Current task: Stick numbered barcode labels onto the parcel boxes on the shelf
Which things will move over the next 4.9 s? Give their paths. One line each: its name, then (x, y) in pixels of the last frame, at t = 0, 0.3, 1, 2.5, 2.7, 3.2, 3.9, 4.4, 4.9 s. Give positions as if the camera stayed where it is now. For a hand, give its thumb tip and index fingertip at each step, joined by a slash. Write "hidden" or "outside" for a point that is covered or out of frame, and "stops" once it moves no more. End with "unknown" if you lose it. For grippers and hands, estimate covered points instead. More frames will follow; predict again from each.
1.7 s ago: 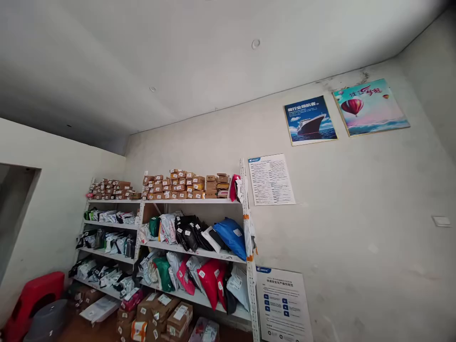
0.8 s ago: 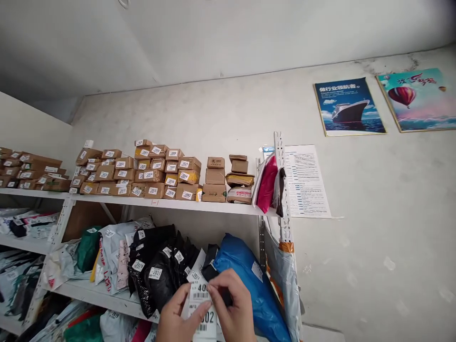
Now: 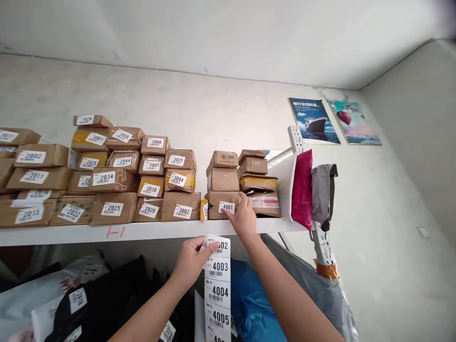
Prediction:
long white strip of barcode labels: (218, 290) (209, 280) (212, 265) (214, 260) (232, 259) (206, 266) (219, 283) (264, 277) (274, 271)
barcode label 4002: (219, 246) (216, 236) (219, 202) (222, 183) stops
barcode label 4003: (218, 268) (213, 253) (219, 217) (215, 197) (224, 171) (226, 156) stops
barcode label 4004: (218, 293) (210, 269) (215, 235) (215, 213) (226, 206) (205, 215) (225, 229) (262, 206) (265, 205)
barcode label 4005: (218, 318) (213, 288) (220, 254) (222, 228) (235, 222) (217, 233) (232, 245) (260, 233) (256, 227)
barcode label 4006: (218, 337) (206, 305) (212, 274) (215, 248) (231, 240) (207, 253) (222, 269) (266, 251) (268, 244)
barcode label 4007: hidden (203, 324) (209, 298) (214, 270) (233, 260) (206, 276) (218, 294) (268, 271) (273, 264)
barcode label 4001: hidden hidden hidden (214, 292) (235, 285) (205, 300) (215, 322) (269, 293) (279, 285)
left hand: (219, 241)/(207, 256) (213, 230)/(210, 244) (218, 213)/(215, 219) (215, 202)/(213, 209) (225, 214)/(224, 217) (205, 224)/(206, 228) (225, 226)/(226, 230) (261, 235)/(255, 242) (262, 232)/(258, 245)
right hand: (225, 206)/(232, 197) (223, 214)/(224, 210) (219, 200)/(221, 200) (218, 193)/(223, 195) (228, 169)/(230, 171) (227, 158)/(235, 149) (227, 228)/(232, 223) (266, 204)/(263, 203) (262, 211)/(259, 210)

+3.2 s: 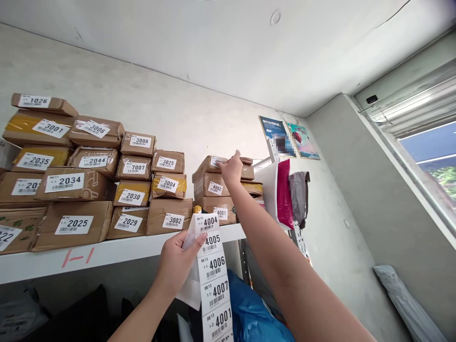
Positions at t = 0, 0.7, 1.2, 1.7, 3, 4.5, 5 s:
long white strip of barcode labels: (213, 280) (227, 297) (264, 281) (273, 273) (277, 273) (277, 262) (270, 264)
barcode label 4004: (208, 222) (227, 235) (251, 210) (254, 209) (258, 210) stops
barcode label 4005: (211, 241) (227, 254) (252, 237) (249, 231) hidden (248, 188) (248, 188)
barcode label 4006: (212, 265) (232, 283) (275, 253) (289, 246) (299, 244) (279, 215) (251, 171)
barcode label 4007: (215, 292) (227, 310) (267, 274) (271, 266) (277, 270) (257, 232) (256, 236)
barcode label 4001: (219, 322) outside (271, 297) (279, 286) (285, 291) (268, 247) (267, 255)
left hand: (209, 232)/(206, 237) (228, 233)/(225, 237) (258, 239)/(250, 246) (259, 235)/(254, 249) (267, 239)/(255, 244) (260, 222)/(246, 221) (259, 248)/(245, 263)
right hand: (219, 163)/(228, 154) (231, 234)/(233, 229) (257, 208)/(254, 207) (255, 215)/(251, 214) (252, 185)/(250, 179) (253, 213)/(250, 215) (250, 169)/(246, 170)

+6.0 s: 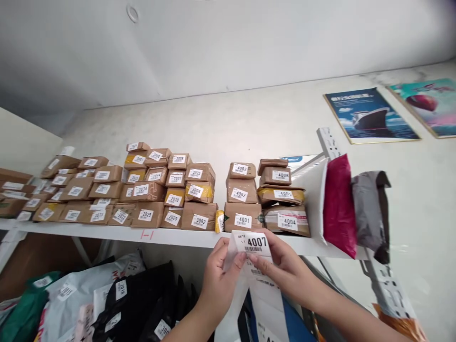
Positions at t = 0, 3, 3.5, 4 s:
barcode label 4007: (253, 243) (288, 158) (291, 153) (298, 143)
right hand: (251, 252)/(245, 242) (284, 159)/(289, 153) (295, 150)/(301, 145) (289, 167)/(295, 139)

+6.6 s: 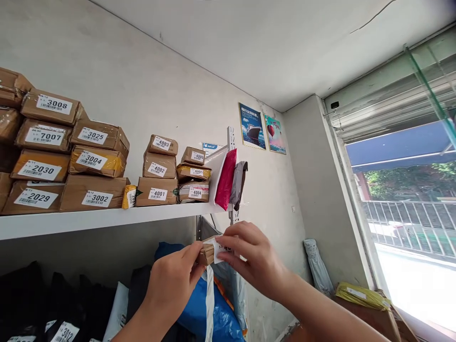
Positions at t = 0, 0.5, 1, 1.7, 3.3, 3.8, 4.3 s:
long white strip of barcode labels: (209, 304) (207, 308) (212, 309) (203, 294) hidden outside outside
small flat brown cardboard box: (215, 251) (216, 258) (213, 261) (206, 256) (192, 147) stops
barcode label 4007: (223, 249) (226, 258) (215, 257) (211, 251) (194, 147) stops
left hand: (199, 257)/(203, 249) (197, 266)/(201, 258) (201, 268)/(205, 261) (201, 264)/(195, 261) unknown
right hand: (223, 251)/(218, 238) (233, 265)/(226, 245) (213, 278)/(209, 257) (222, 259)/(210, 247) (199, 157)/(199, 160) outside outside

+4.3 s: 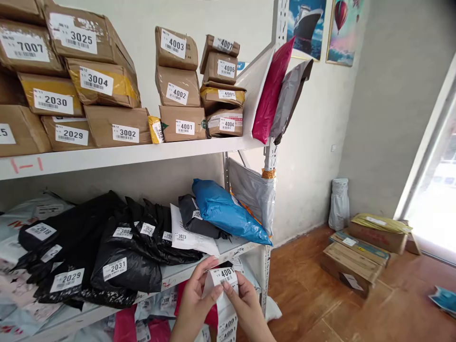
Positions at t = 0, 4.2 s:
long white strip of barcode labels: (226, 307) outside
barcode label 4001: (224, 276) (221, 209)
right hand: (223, 282)/(220, 282) (205, 341)/(201, 320)

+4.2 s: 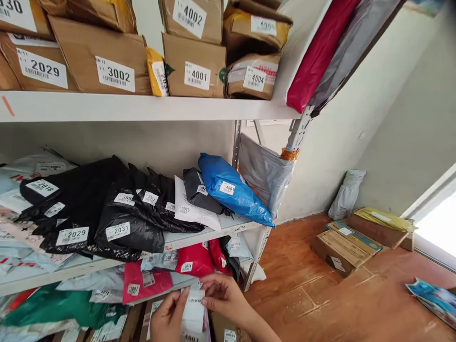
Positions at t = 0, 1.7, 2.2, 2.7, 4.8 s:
long white strip of barcode labels: (192, 314) hidden hidden outside hidden
brown XING-U cardboard box: (224, 330) (224, 330) (224, 330) (224, 330) outside

